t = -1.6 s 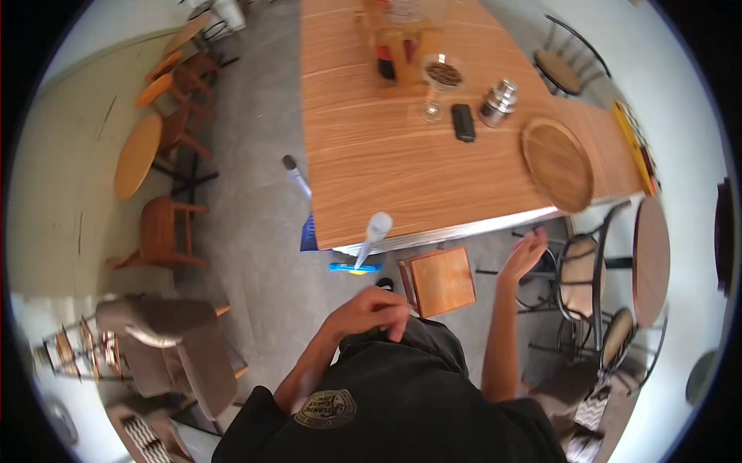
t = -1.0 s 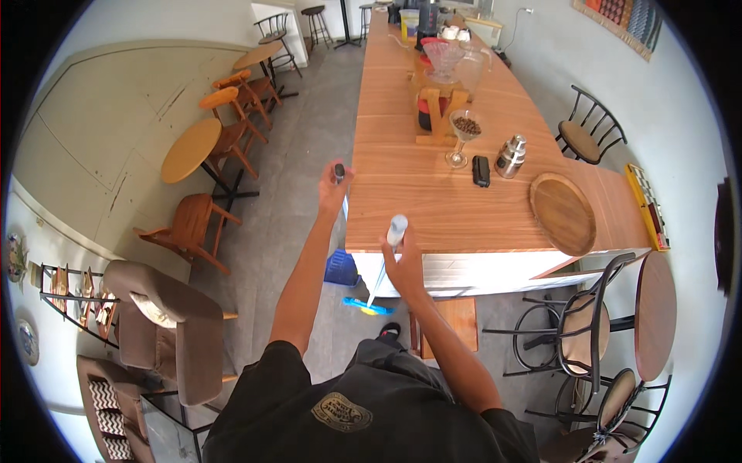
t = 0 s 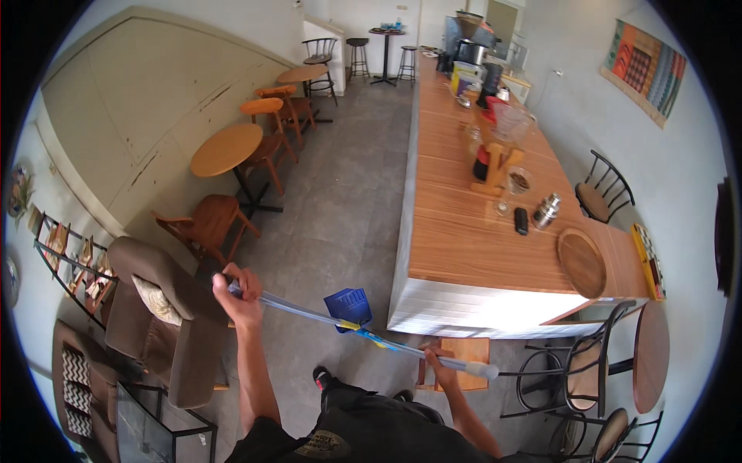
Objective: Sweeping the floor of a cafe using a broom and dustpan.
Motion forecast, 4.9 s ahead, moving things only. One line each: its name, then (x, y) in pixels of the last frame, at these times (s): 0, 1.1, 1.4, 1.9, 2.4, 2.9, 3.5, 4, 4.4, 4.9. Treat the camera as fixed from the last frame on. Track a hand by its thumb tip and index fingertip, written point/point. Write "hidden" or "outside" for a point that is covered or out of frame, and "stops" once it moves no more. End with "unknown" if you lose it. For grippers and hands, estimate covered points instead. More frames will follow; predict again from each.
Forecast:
blue broom with long grey handle: (412, 352) (333, 203) (345, 163) (355, 132) (357, 102) (360, 67) (364, 53) (371, 53) (371, 54) (364, 55)
dark blue long-handled dustpan: (345, 317) (236, 193) (259, 144) (279, 100) (299, 72) (319, 57) (336, 50) (349, 52) (351, 48) (345, 48)
left hand: (211, 274)/(240, 289) (167, 205)/(187, 222) (197, 144)/(210, 163) (234, 99)/(245, 114) (268, 68)/(274, 81) (290, 51)/(294, 62) (322, 45)/(325, 54) (337, 46)/(338, 53) (342, 44)/(342, 50) (345, 48)/(345, 50)
right hand: (425, 353)/(430, 363) (364, 188)/(363, 208) (368, 153)/(368, 171) (377, 125)/(376, 139) (378, 98)/(375, 105) (374, 68)/(373, 72) (374, 55)/(373, 59) (376, 56)/(376, 59) (374, 56)/(375, 60) (368, 58)/(369, 61)

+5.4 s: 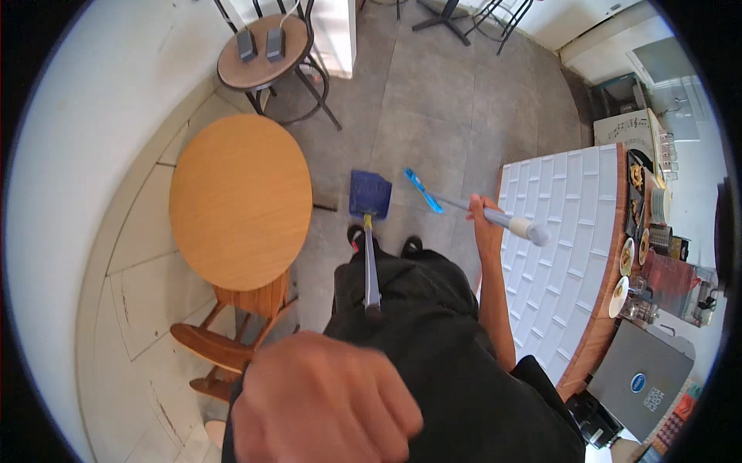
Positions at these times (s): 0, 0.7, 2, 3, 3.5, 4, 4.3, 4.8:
blue broom with long grey handle: (464, 207) (463, 206) (462, 206) (460, 185) (434, 89) (438, 96) (437, 125) (399, 111)
dark blue long-handled dustpan: (370, 204) (370, 204) (370, 204) (343, 193) (347, 154) (392, 89) (383, 94) (350, 109)
right hand: (474, 198)/(471, 214) (473, 196)/(472, 213) (472, 194)/(470, 210) (481, 170)/(475, 185) (452, 74)/(447, 77) (474, 120)/(471, 111) (475, 142)/(468, 147) (419, 135)/(420, 144)

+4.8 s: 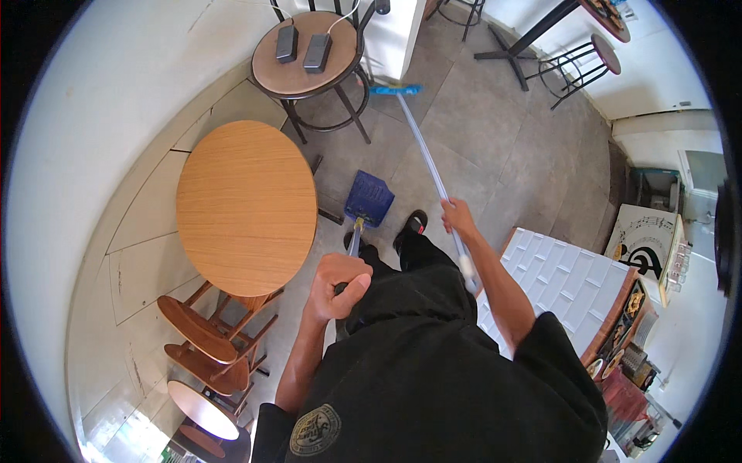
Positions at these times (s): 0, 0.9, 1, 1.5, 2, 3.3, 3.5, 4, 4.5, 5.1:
blue broom with long grey handle: (431, 166) (415, 168) (419, 176) (410, 165) (409, 170) (428, 235) (427, 246) (436, 207) (431, 252) (422, 242)
dark blue long-handled dustpan: (366, 206) (385, 205) (382, 205) (395, 209) (385, 212) (334, 208) (326, 210) (323, 220) (310, 219) (328, 222)
left hand: (366, 278)/(346, 286) (346, 278)/(330, 283) (345, 277)/(327, 282) (342, 279)/(324, 286) (339, 279)/(324, 284) (327, 254)/(312, 260) (329, 253)/(314, 259) (328, 258)/(315, 264) (337, 266)/(323, 270) (333, 271)/(322, 275)
right hand: (442, 199)/(441, 207) (417, 205)/(414, 213) (424, 223)/(425, 226) (408, 204)/(411, 208) (412, 213)/(412, 220) (435, 267)/(438, 267) (436, 289)/(438, 289) (428, 244)/(434, 241) (440, 292)/(445, 292) (419, 268)/(424, 273)

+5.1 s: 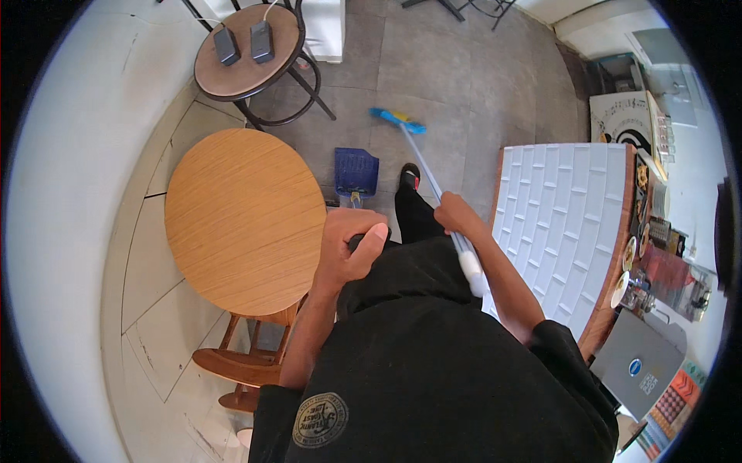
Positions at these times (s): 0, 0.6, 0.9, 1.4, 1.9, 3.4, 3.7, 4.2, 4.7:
blue broom with long grey handle: (434, 183) (502, 174) (462, 193) (504, 206) (484, 188) (416, 203) (388, 192) (441, 186) (428, 196)
dark blue long-handled dustpan: (356, 178) (374, 182) (390, 178) (394, 178) (438, 170) (396, 269) (395, 282) (383, 283) (397, 284)
left hand: (383, 227)/(370, 239) (374, 220)/(356, 239) (381, 224)/(367, 239) (387, 215)/(368, 233) (375, 207)/(351, 234) (395, 366)/(383, 368) (398, 370)/(388, 373) (396, 357)/(387, 357) (402, 365)/(390, 365)
right hand: (441, 209)/(447, 212) (503, 195)/(506, 199) (455, 215)/(459, 217) (515, 237)/(513, 233) (484, 210)/(486, 210) (467, 236)/(471, 232) (444, 210)/(449, 206) (499, 207)/(498, 199) (479, 218)/(480, 211)

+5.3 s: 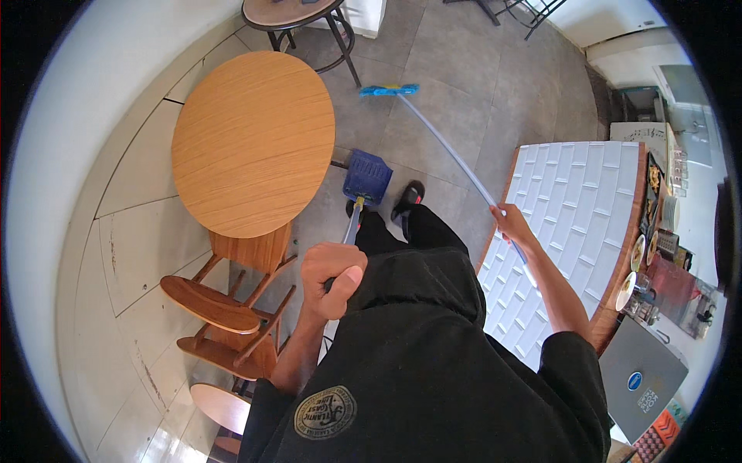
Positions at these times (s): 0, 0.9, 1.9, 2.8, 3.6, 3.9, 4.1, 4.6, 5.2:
blue broom with long grey handle: (466, 170) (441, 229) (439, 250) (448, 223) (470, 244) (421, 254) (449, 261) (459, 162) (429, 271)
dark blue long-handled dustpan: (365, 184) (368, 219) (365, 219) (387, 212) (368, 227) (362, 233) (361, 236) (383, 249) (341, 253)
left hand: (359, 273)/(346, 282) (340, 246)/(325, 269) (344, 232)/(330, 251) (364, 231)/(347, 250) (359, 238)/(340, 255) (360, 241)/(338, 259) (348, 240)/(331, 259) (332, 305)/(318, 313) (324, 305)/(314, 310)
right hand: (490, 206)/(492, 215) (460, 264)/(461, 275) (452, 297)/(455, 292) (439, 245)/(443, 247) (454, 254)/(454, 259) (419, 275)/(422, 276) (449, 288)/(451, 285) (448, 192)/(452, 190) (444, 317)/(447, 290)

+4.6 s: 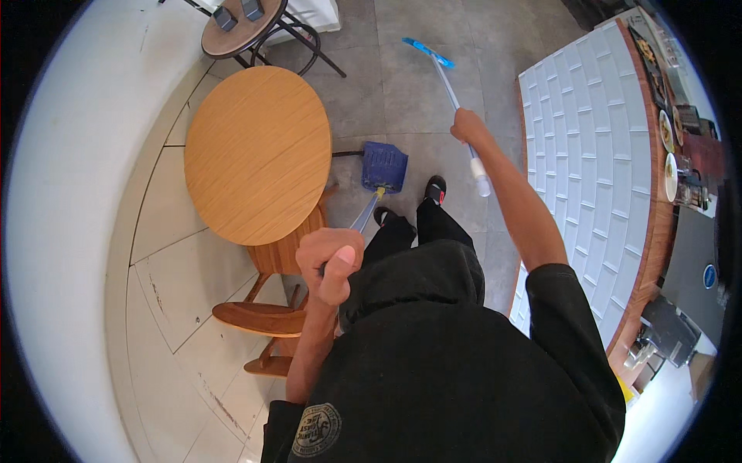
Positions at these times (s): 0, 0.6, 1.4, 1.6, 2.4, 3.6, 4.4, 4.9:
blue broom with long grey handle: (453, 100) (463, 211) (436, 226) (446, 239) (420, 143) (429, 233) (429, 271) (480, 273)
dark blue long-handled dustpan: (383, 176) (346, 199) (344, 215) (346, 214) (431, 244) (315, 320) (319, 320) (336, 310)
left hand: (346, 248)/(341, 268) (344, 257)/(341, 271) (370, 266)/(366, 275) (377, 267)/(371, 276) (366, 360)/(364, 363) (319, 345)/(323, 347) (341, 352)/(339, 352) (332, 343)/(332, 344)
right hand: (455, 131)/(459, 129) (494, 254)/(489, 225) (449, 258)/(453, 251) (466, 275)/(468, 257) (441, 172)/(441, 165) (438, 269)/(446, 269) (440, 295)/(449, 298) (497, 303)/(499, 302)

